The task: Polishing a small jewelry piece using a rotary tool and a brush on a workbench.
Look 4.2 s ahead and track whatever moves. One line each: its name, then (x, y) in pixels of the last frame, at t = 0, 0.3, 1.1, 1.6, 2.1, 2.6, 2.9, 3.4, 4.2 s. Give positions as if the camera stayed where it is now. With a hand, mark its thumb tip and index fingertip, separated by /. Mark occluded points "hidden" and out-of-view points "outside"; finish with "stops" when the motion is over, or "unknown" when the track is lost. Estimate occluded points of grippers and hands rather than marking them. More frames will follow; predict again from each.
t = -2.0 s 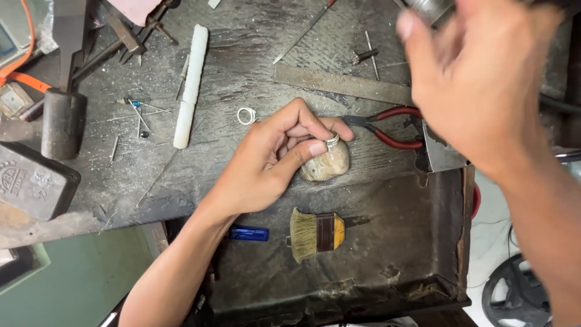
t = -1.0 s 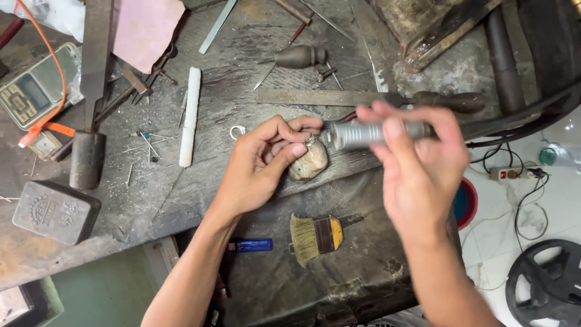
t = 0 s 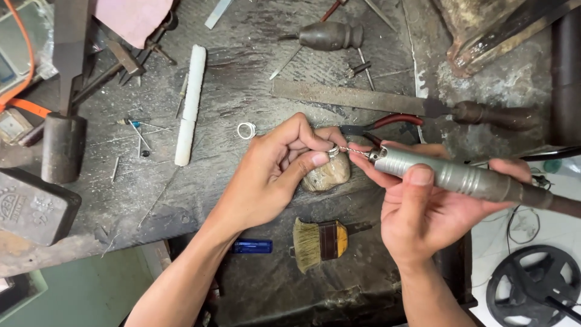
silver rotary tool handpiece: (449, 177) (446, 173) (445, 176) (449, 179) (446, 180) (445, 187) (446, 187) (452, 195) (443, 186)
right hand: (415, 162)/(482, 155) (419, 160)/(481, 157) (397, 161)/(468, 157) (393, 157)/(466, 159) (395, 163)/(460, 162) (388, 166)/(463, 169) (387, 167)/(461, 169) (403, 175)/(468, 176) (380, 165)/(453, 159)

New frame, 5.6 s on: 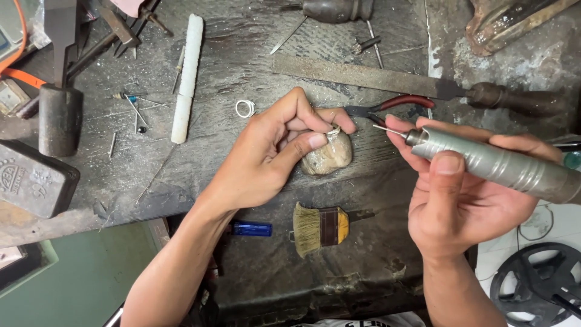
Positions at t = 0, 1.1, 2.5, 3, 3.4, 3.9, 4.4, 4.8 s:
silver rotary tool handpiece: (497, 166) (358, 16) (459, 156) (436, 154) (431, 148) (450, 148) (461, 153) (449, 164)
small silver ring: (333, 134) (319, 136) (324, 139) (323, 138) (323, 140) (323, 130) (333, 135) (333, 131)
left hand: (325, 134)/(315, 140) (316, 142)/(318, 126) (321, 133)/(331, 129) (315, 127)/(330, 128) (316, 128)/(331, 128) (315, 124)/(324, 127) (328, 137)/(332, 132) (327, 135)/(321, 141)
right hand: (444, 150)/(498, 141) (301, 31)/outside (437, 154)/(451, 135) (423, 160)/(428, 139) (423, 155)/(427, 133) (435, 151)/(446, 132) (435, 148)/(465, 127) (416, 151)/(454, 137)

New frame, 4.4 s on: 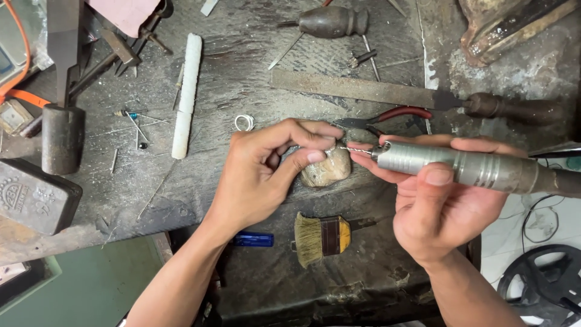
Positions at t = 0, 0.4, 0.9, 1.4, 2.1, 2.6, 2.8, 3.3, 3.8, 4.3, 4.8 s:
silver rotary tool handpiece: (458, 167) (444, 179) (421, 198) (428, 190) (430, 188) (434, 184) (440, 182) (442, 180) (431, 195) (442, 190) (443, 187)
left hand: (326, 152)/(329, 146) (324, 150)/(319, 155) (317, 145)/(297, 156) (316, 146)/(300, 155) (319, 146)/(299, 156) (319, 145)/(296, 155) (320, 145)/(295, 156) (321, 146)/(303, 154) (319, 146)/(299, 158) (322, 147)/(297, 160) (323, 151)/(311, 143)
right hand: (432, 163)/(461, 141) (413, 167)/(451, 152) (373, 176)/(412, 156) (373, 162)/(405, 144) (372, 163)/(404, 143) (372, 160)/(400, 140) (374, 158)/(402, 138) (392, 161)/(411, 142) (367, 166)/(401, 146) (379, 164)/(410, 144) (404, 179)/(415, 153)

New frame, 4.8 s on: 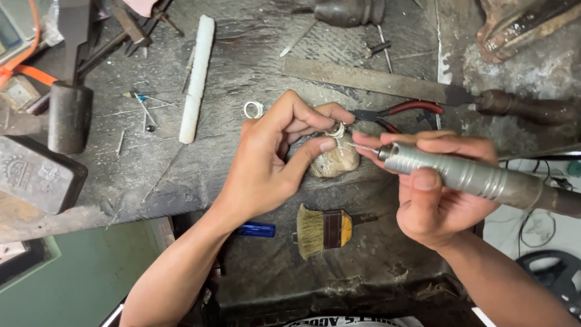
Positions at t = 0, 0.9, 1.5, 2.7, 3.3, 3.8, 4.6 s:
silver rotary tool handpiece: (458, 175) (461, 156) (460, 154) (454, 137) (418, 107) stops
small silver ring: (335, 131) (346, 140) (343, 133) (338, 136) stops
graver with bulbous wooden handle: (348, 11) (348, 11) (348, 11) (348, 11) (348, 11) (334, 18) (394, 162)
left hand: (334, 140)/(322, 131) (350, 155)/(341, 142) (332, 135)/(339, 131) (337, 145)/(339, 129) (338, 156)/(340, 132) (325, 140)/(338, 134) (333, 146)/(337, 141)
right hand: (415, 169)/(426, 145) (436, 160)/(431, 135) (433, 154)/(430, 132) (430, 141)/(428, 119) (445, 174)/(418, 136) (330, 33)/outside (362, 154)/(346, 128)

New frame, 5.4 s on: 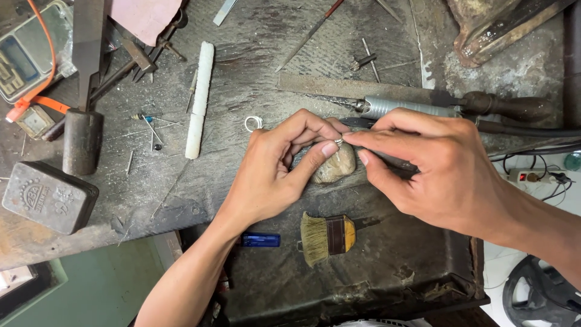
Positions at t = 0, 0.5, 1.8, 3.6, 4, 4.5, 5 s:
silver rotary tool handpiece: (409, 109) (409, 109) (409, 109) (409, 109) (399, 114) (445, 164) (494, 163)
small silver ring: (338, 142) (338, 142) (338, 141) (333, 139) (330, 146) (302, 133) (302, 133)
graver with bulbous wooden handle: (394, 162) (394, 162) (386, 153) hidden (386, 25) stops
white wax stick: (200, 101) (200, 101) (200, 101) (200, 101) (200, 101) (200, 101) (225, 97)
left hand: (336, 144)/(334, 145) (336, 144)/(335, 144) (331, 143)/(326, 146) (324, 144)/(324, 140) (333, 163)/(325, 139) (294, 143)/(289, 118) (225, 116)/(216, 100)
right hand: (362, 151)/(345, 134) (361, 150)/(345, 134) (357, 149)/(362, 150) unknown

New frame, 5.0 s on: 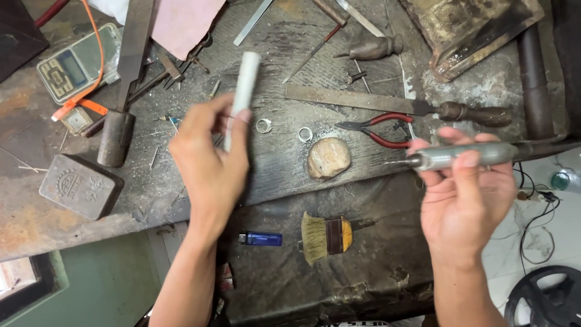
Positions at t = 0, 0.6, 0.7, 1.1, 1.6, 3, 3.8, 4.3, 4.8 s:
silver rotary tool handpiece: (466, 156) (410, 116) (406, 109) (441, 103) (438, 104) (422, 118) (418, 117) stops
small silver ring: (305, 134) (305, 134) (305, 134) (305, 134) (313, 131) (328, 139) stops
white wax stick: (241, 100) (317, 124) (313, 120) (222, 88) stops
left hand: (243, 113)/(236, 100) (306, 145)/(307, 131) (301, 141)/(302, 125) (279, 116)/(275, 95) (312, 144)/(327, 119) (327, 140)/(322, 146) (326, 133)/(310, 139) stops
right hand: (461, 154)/(475, 136) (392, 124)/(425, 103) (392, 118)/(424, 97) (425, 109)/(453, 92) (412, 113)/(452, 92) (399, 132)/(433, 109) (397, 132)/(443, 108) stops

